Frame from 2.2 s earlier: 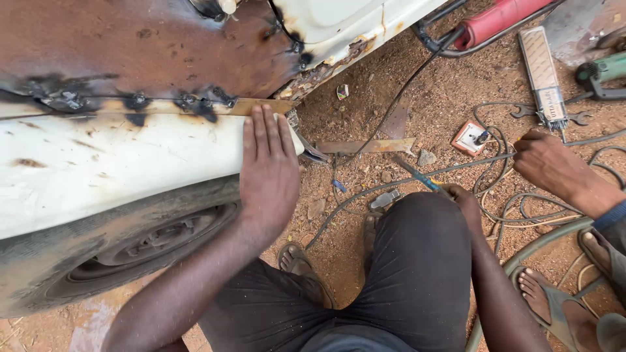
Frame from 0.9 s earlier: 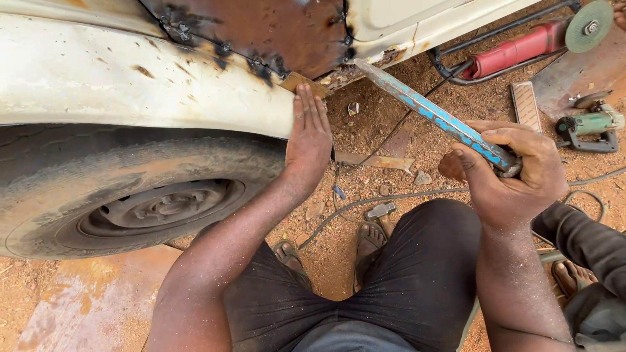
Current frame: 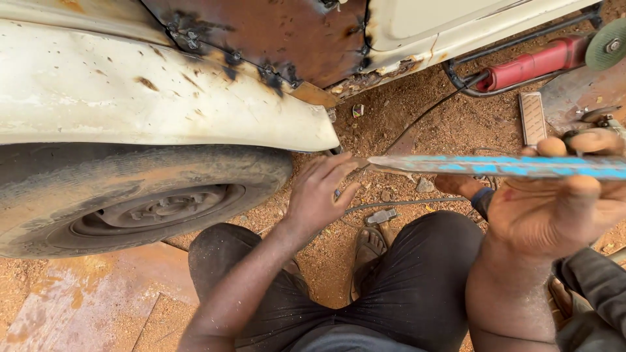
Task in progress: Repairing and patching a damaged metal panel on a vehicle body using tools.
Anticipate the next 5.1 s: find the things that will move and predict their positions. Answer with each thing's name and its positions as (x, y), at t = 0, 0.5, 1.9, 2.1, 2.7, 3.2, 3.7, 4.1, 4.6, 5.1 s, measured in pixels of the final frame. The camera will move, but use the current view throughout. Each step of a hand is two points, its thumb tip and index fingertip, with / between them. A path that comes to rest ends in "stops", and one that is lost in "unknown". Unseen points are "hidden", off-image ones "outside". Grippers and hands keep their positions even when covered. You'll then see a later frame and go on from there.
blue steel chisel: (504, 166) (452, 171) (359, 123) (353, 131) (345, 129) (344, 134) (343, 119) (345, 132) (364, 134) (378, 138)
wooden-handled club hammer: (383, 223) (383, 223) hidden hidden hidden hidden hidden hidden hidden (497, 246)
left hand: (355, 188)/(351, 163) (313, 136)/(307, 134) (319, 132)/(315, 133) (304, 157)/(256, 142) (404, 182)/(403, 174) (401, 191)/(404, 180) (388, 131)/(386, 105) (407, 159)/(382, 160) (396, 155)/(384, 156) (436, 153)/(398, 160)
right hand: (510, 163)/(536, 144) (423, 168)/(435, 153) (335, 132)/(348, 114) (330, 134)/(342, 118) (337, 154)/(333, 133) (357, 153)/(334, 139) (342, 140)/(332, 121) (461, 163)/(461, 161) (412, 249)/(415, 241) (554, 63)/(554, 53)

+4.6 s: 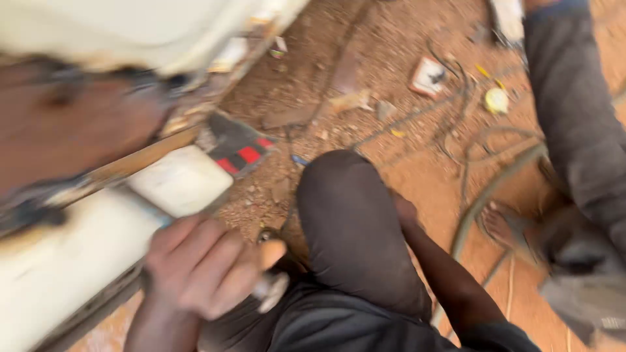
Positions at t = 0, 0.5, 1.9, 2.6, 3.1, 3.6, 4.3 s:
blue steel chisel: (194, 240) (208, 252) (203, 256) (227, 253) (213, 238) (218, 242) (221, 220)
wooden-handled club hammer: hidden (458, 206) (449, 262) (440, 229) (436, 242) (422, 280) (376, 238)
left hand: (262, 234)/(238, 255) (301, 247)/(248, 279) (270, 230)/(236, 266) (293, 241)/(272, 244) (283, 224)/(255, 243) (288, 227)/(247, 256) (278, 204)/(254, 228)
right hand: (381, 199)/(383, 187) outside outside outside outside outside outside

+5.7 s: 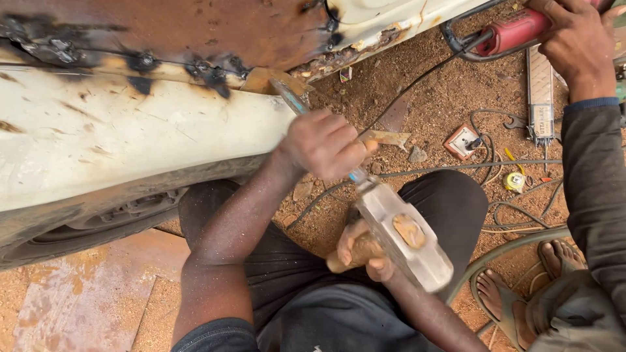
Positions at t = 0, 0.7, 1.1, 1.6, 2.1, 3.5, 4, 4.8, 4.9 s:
blue steel chisel: (320, 134) (329, 153) (335, 148) (333, 146) (331, 151) (326, 156) (330, 153) (330, 151) (327, 161)
wooden-handled club hammer: (384, 244) (410, 267) (407, 243) (417, 237) (418, 294) (388, 233) (378, 267) (392, 239) (397, 220)
left hand: (380, 146)/(345, 157) (375, 162)/(350, 167) (387, 158)/(355, 164) (381, 170)/(358, 167) (377, 169)/(356, 168) (367, 175)/(348, 176) (366, 169)/(346, 173) (365, 161)/(348, 168) (370, 186)/(346, 182)
right hand: (589, 2)/(540, 8) (516, 36)/(542, 8) (524, 41)/(541, 11) (612, 11)/(536, 14) (589, 17)/(547, 18) (592, 12)/(538, 15) (557, 46)/(550, 45) (542, 43)/(536, 35) (543, 39)/(537, 29)

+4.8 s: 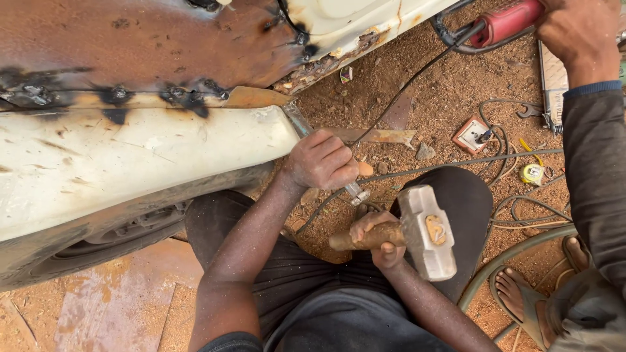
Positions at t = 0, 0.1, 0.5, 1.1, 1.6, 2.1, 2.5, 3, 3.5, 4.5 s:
blue steel chisel: (323, 152) (320, 162) (317, 230) (323, 207) (325, 212) (326, 211) (327, 212) (268, 196) (261, 179) (275, 236)
wooden-handled club hammer: (401, 235) (404, 215) (376, 178) (355, 184) (358, 175) stops
small rusty sheet metal patch: (256, 98) (256, 98) (256, 98) (256, 98) (263, 114) (274, 104) (286, 108) (273, 107) (351, 93) (308, 188)
left hand: (359, 159)/(342, 168) (365, 185)/(340, 182) (345, 231)/(325, 225) (329, 221)/(328, 211) (325, 219)/(328, 214) (328, 222)/(329, 213) (329, 222)/(332, 210) (301, 189)/(282, 182) (292, 157)/(266, 149) (311, 217)/(291, 198)
right hand: (546, 19)/(539, 11) (547, 15)/(540, 4) (543, 14)/(530, 2) outside (519, 44)/outside (519, 43)/outside (519, 42)/outside (291, 107)/(295, 98) (385, 68)/(383, 71) (337, 166)/(332, 161)

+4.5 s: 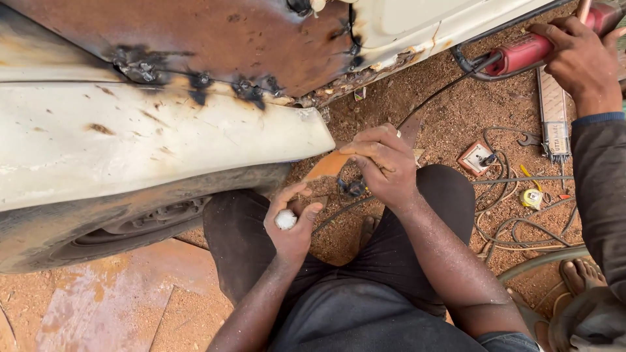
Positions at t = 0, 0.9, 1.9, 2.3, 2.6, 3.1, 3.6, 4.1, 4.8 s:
blue steel chisel: (287, 220) (322, 236) (351, 229) (345, 216) (383, 196) (424, 210) (435, 215) (441, 207) (441, 207)
wooden-handled club hammer: (355, 187) (355, 187) (355, 187) (355, 187) (355, 187) (355, 187) (355, 187) (355, 187) (380, 174)
small rusty sheet metal patch: (330, 165) (352, 215) (378, 217) (367, 206) (407, 184) (419, 179) (419, 179) (416, 173) (418, 165)
left hand: (322, 204)/(304, 185) (339, 215)/(336, 211) (366, 228)/(366, 227) (360, 218)/(356, 217) (394, 200)/(395, 190) (430, 216)/(438, 208) (399, 197)/(401, 180) (401, 183)/(399, 181) (394, 171)/(392, 168)
right hand: (351, 153)/(348, 148) (370, 213)/(364, 210) (427, 181)/(425, 164) (385, 210)/(378, 209) (401, 195)/(396, 194) (413, 197)/(409, 195) (433, 211)/(441, 206) (404, 201)/(403, 198) (374, 174)/(368, 174)

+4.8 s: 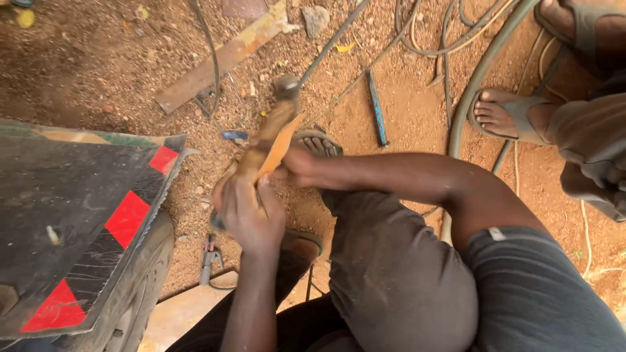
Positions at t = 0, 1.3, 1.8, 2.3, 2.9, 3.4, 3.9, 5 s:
blue steel chisel: (377, 108) (398, 99) (397, 93) (376, 92) (370, 82) (362, 76) (353, 92) (368, 69)
wooden-handled club hammer: (262, 142) (285, 121) stops
small rusty sheet metal patch: (279, 149) (333, 74) (328, 80) (329, 81) (337, 83) (333, 85) (333, 87) (331, 94)
left hand: (259, 172)/(253, 168) (323, 96)/(320, 100) (321, 82)/(319, 84) (318, 82)/(317, 83) (321, 87)/(320, 87) (334, 108)/(328, 105) (342, 109)/(344, 119) (341, 102)/(335, 107)
right hand: (258, 142)/(251, 147) (392, 105)/(401, 108) (379, 96)/(383, 90) (360, 89)/(360, 83) (357, 83)/(356, 74) (353, 80)/(357, 69) (347, 96)/(347, 85) (352, 73)/(353, 65)

